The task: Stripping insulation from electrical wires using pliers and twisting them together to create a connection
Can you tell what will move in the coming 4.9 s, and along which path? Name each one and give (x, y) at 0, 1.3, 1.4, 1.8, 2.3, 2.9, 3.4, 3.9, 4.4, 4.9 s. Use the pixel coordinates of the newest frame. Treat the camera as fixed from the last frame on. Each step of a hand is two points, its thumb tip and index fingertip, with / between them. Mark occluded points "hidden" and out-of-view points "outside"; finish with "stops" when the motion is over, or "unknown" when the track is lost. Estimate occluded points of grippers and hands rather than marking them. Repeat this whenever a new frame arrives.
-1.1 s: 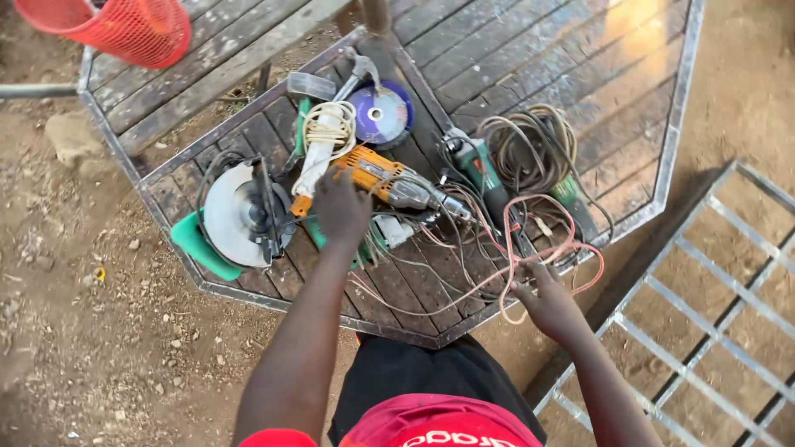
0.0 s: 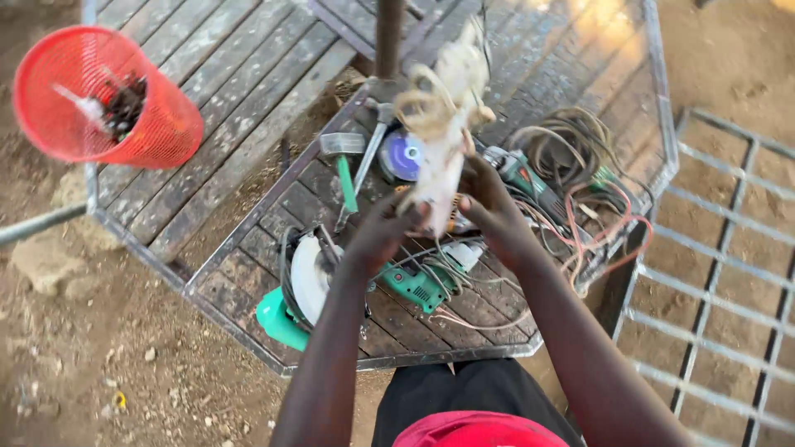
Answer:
white power strip with cream cord: (441, 155) outside outside outside outside outside outside outside outside outside
right hand: (450, 205)/(461, 164) outside outside outside outside outside outside outside outside outside

